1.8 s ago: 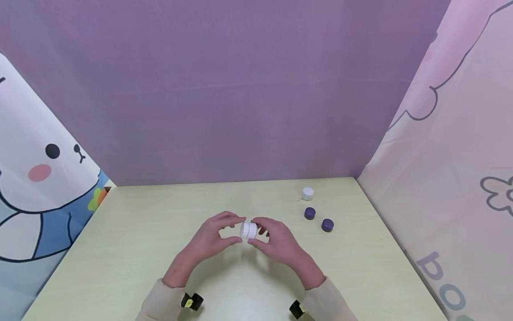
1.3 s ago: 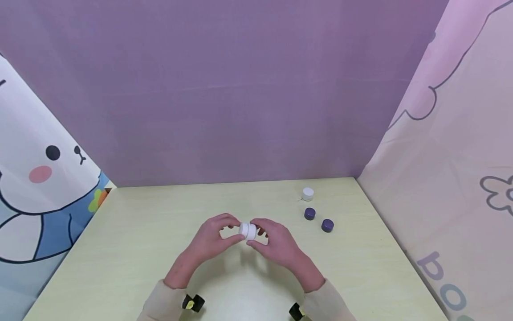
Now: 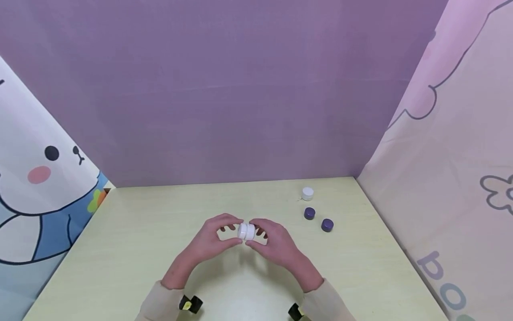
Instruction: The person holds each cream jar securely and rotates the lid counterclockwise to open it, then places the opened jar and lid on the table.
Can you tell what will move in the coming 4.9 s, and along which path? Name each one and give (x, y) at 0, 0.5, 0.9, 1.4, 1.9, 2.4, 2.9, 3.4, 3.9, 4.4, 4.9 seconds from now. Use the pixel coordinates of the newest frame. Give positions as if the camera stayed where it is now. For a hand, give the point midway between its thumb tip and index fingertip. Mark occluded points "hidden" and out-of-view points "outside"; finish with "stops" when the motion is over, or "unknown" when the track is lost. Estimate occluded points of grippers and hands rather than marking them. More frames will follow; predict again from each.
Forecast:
white jar lid: (243, 231) (241, 229) (234, 228) (222, 226) (210, 224) (201, 217) (192, 213) (188, 208) (186, 209) (183, 207) (183, 206)
left hand: (241, 233) (240, 232) (234, 230) (222, 228) (210, 225) (201, 220) (193, 214) (187, 211) (186, 210) (183, 209) (183, 207)

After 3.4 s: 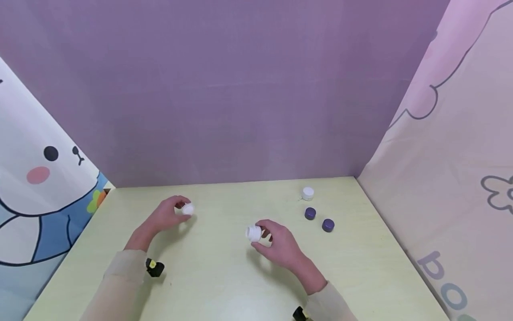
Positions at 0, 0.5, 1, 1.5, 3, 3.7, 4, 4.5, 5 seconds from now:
white cream jar body: (254, 234) (255, 234) (255, 234) (255, 235) (259, 229) (263, 219) (262, 220) (261, 217) (262, 210)
left hand: (188, 211) (186, 211) (184, 209) (183, 207) (187, 209) (192, 218) (192, 220) (194, 223) (211, 228)
right hand: (252, 237) (253, 237) (253, 238) (253, 237) (256, 232) (262, 223) (260, 223) (258, 218) (258, 211)

